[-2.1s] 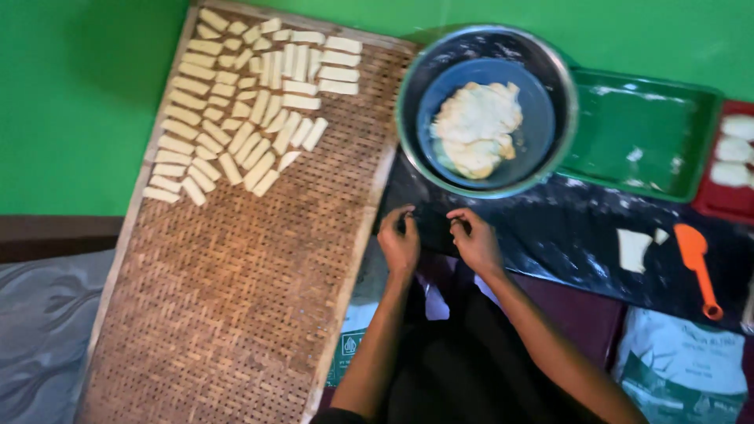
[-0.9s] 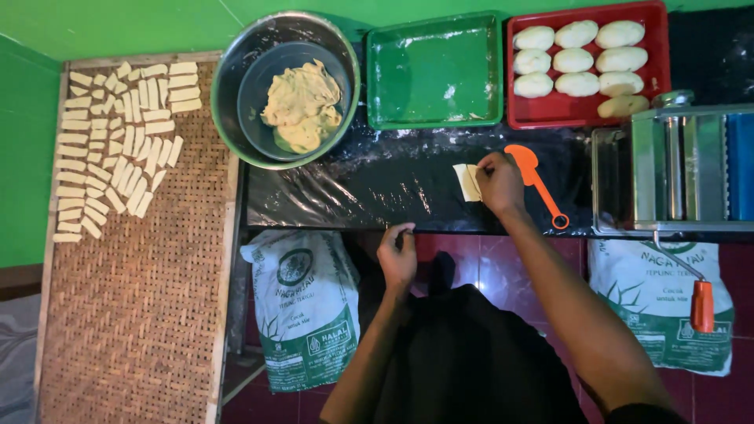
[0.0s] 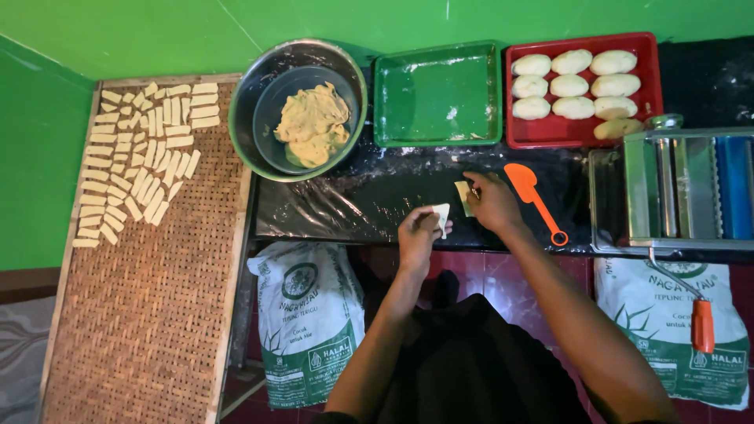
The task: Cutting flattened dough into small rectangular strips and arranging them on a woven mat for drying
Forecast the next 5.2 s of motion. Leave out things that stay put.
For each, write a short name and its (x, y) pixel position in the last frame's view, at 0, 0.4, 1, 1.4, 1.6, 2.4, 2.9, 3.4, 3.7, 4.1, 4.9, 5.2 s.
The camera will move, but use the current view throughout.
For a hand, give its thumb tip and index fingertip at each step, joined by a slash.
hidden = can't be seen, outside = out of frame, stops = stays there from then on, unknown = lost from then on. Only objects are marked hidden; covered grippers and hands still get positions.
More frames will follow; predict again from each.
rectangular dough strip: (464, 198) (462, 199) (399, 191) (320, 207) (296, 218) (228, 242) (213, 192) (228, 174) (220, 172) (223, 174) (220, 164) (220, 164)
tapered dough strip: (442, 217) (431, 238) (408, 236) (318, 249) (291, 259) (203, 265) hidden hidden hidden hidden hidden hidden
left hand: (436, 216)/(437, 210) (426, 222)/(430, 225) (403, 208)/(413, 202) (316, 223)/(317, 219) (292, 233)/(293, 231) (211, 253)/(211, 251) (198, 196)/(199, 194) (209, 178)/(210, 176) (206, 178)/(207, 176) (207, 181)/(206, 178) (211, 184)/(213, 184) (162, 180)/(192, 188)
right hand: (470, 196)/(465, 180) (463, 190)/(466, 189) (402, 186)/(403, 181) (321, 201)/(323, 191) (297, 213)/(299, 204) (241, 236)/(243, 232) (224, 192)/(227, 189) (243, 174)/(247, 172) (236, 169)/(237, 168) (241, 173)/(243, 171) (242, 174)/(242, 173) (214, 206)/(214, 198)

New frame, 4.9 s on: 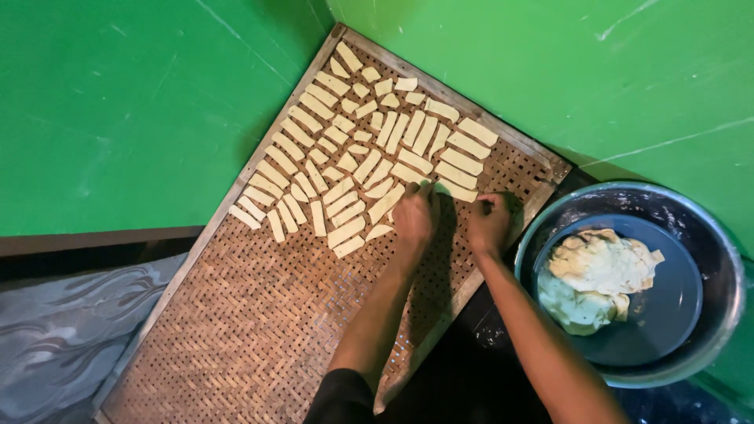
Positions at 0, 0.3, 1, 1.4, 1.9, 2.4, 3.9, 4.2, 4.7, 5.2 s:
tapered dough strip: hidden hidden (455, 226) (456, 199) (461, 194) (457, 190) (497, 184) stops
small dough scrap: outside outside outside outside outside outside outside outside outside (731, 416)
left hand: (438, 195)/(436, 191) (433, 208)/(436, 210) (448, 233)/(454, 229) (441, 198)/(444, 188) (443, 193)/(446, 185) (439, 188)/(439, 180) (541, 332)/(547, 328) (569, 360)/(577, 355) (613, 391)/(621, 383) (711, 415)/(717, 404)
right hand: (478, 203)/(479, 201) (445, 241)/(446, 228) (462, 225)/(464, 217) (465, 203)/(470, 201) (467, 200)/(472, 199) (465, 199)/(469, 195) (625, 366)/(619, 359) outside outside (699, 401)/(707, 397)

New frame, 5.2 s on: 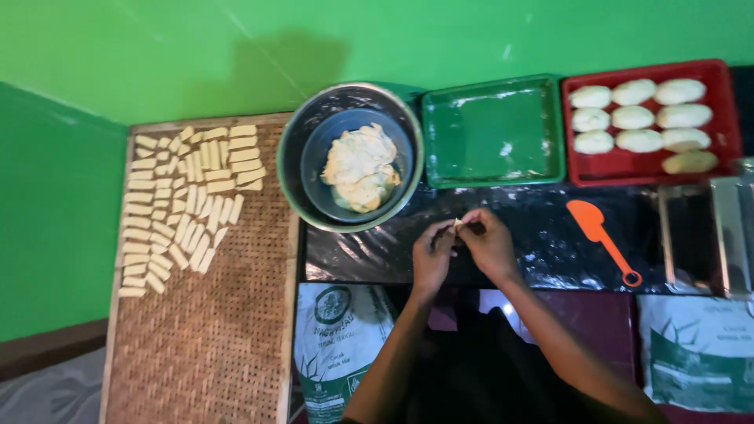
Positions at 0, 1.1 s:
left hand: (451, 233)/(454, 223) (346, 167)/(341, 171)
right hand: (456, 231)/(461, 224) (518, 234)/(513, 229)

